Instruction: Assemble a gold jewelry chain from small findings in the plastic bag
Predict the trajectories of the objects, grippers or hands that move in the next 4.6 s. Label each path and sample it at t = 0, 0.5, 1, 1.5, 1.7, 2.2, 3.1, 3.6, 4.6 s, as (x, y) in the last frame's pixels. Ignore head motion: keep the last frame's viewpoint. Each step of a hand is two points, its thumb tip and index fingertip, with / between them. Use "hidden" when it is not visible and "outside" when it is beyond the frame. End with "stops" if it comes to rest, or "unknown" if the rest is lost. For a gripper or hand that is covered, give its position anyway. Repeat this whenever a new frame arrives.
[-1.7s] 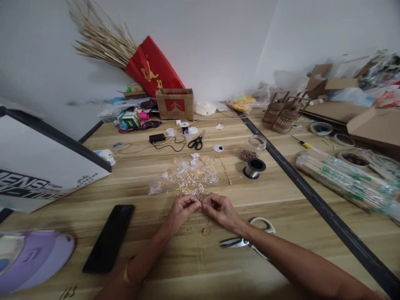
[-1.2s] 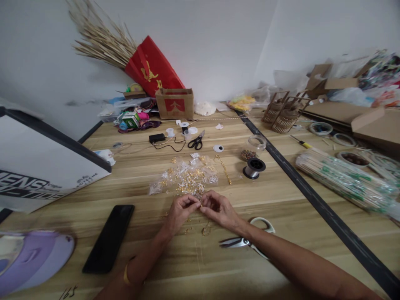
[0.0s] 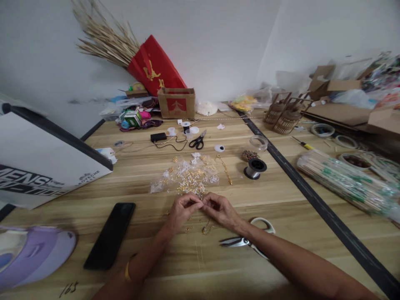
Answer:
left hand: (203, 204)/(201, 207) (197, 199)/(196, 201) (190, 192)/(188, 194) (192, 199)/(191, 201) (193, 200)/(192, 202) (192, 199)/(192, 201) (189, 194)/(188, 196) (183, 201)/(182, 204) (183, 203)/(181, 204)
right hand: (201, 207)/(203, 208) (200, 208)/(204, 210) (200, 210)/(203, 211) (202, 215)/(203, 214) (205, 215)/(202, 211) (209, 205)/(205, 206) (205, 203)/(201, 216) (214, 216)/(216, 220) (218, 220)/(218, 224)

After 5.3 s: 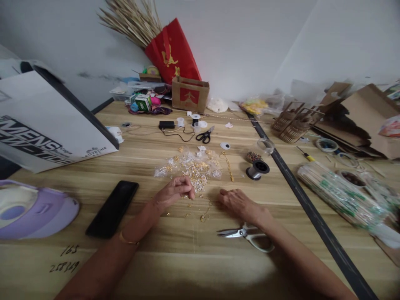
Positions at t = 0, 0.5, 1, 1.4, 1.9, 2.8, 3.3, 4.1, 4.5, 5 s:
gold beaded chain on clear thread: (204, 214) (204, 213) (205, 212) (204, 211) (203, 209) (205, 209) (208, 205) (208, 205) (210, 202) (203, 213)
left hand: (191, 189)/(190, 190) (193, 192)/(190, 192) (201, 211)/(196, 210) (193, 219)/(188, 217) (190, 221)/(187, 218) (207, 212)/(202, 212) (209, 209)/(203, 210) (208, 238)/(213, 243) (212, 233)/(213, 238) (207, 205)/(208, 209)
right hand: (226, 201)/(226, 206) (232, 196)/(235, 202) (257, 192)/(258, 195) (264, 187)/(267, 191) (270, 183)/(275, 187) (294, 168)/(293, 171) (268, 172)/(268, 169) (216, 195)/(216, 200) (211, 193)/(211, 197) (206, 204)/(205, 202)

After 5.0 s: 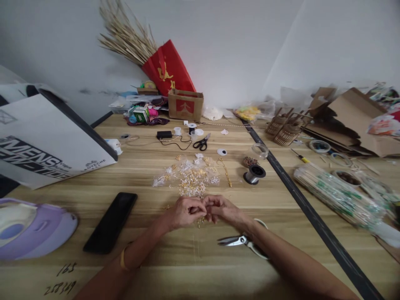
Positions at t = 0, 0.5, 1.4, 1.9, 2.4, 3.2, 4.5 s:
left hand: (205, 213)/(206, 217) (201, 209)/(202, 212) (194, 194)/(193, 196) (190, 192)/(193, 194) (190, 192)/(193, 193) (188, 191)/(192, 191) (194, 193)/(195, 195)
right hand: (205, 211)/(204, 210) (202, 212)/(203, 212) (203, 203)/(205, 208) stops

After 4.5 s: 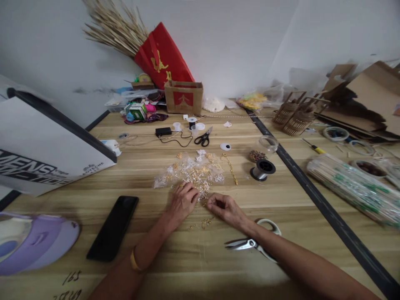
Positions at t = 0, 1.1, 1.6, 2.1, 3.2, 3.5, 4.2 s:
left hand: (197, 194)/(198, 196) (194, 190)/(196, 195) (202, 201)/(203, 202) (202, 214)/(201, 221) (194, 190)/(196, 191) stops
right hand: (207, 205)/(210, 209) (212, 206)/(214, 208) (221, 191)/(223, 194) (221, 193)/(223, 195) (210, 203)/(213, 206) (209, 205)/(212, 208) (209, 207)/(212, 210)

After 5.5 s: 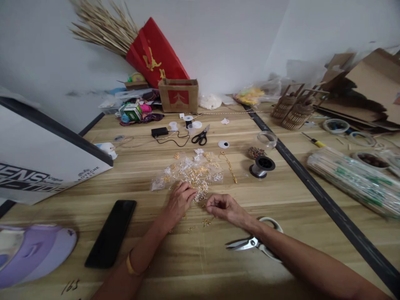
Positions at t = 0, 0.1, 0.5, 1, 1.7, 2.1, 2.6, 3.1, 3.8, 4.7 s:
left hand: (196, 193)/(199, 194) (196, 193)/(199, 194) (196, 193)/(199, 194) (196, 193)/(199, 194) (196, 193)/(198, 195) (196, 194)/(198, 196) (196, 194)/(197, 196) (192, 190)/(194, 192) (197, 199)/(195, 197) (194, 202)/(193, 200)
right hand: (206, 210)/(210, 212) (207, 210)/(210, 212) (206, 210)/(210, 212) (206, 210)/(209, 212) (206, 209)/(209, 212) (206, 209)/(210, 212) (206, 210)/(210, 212) (206, 209)/(210, 212) (198, 204)/(200, 208) (197, 205)/(201, 209)

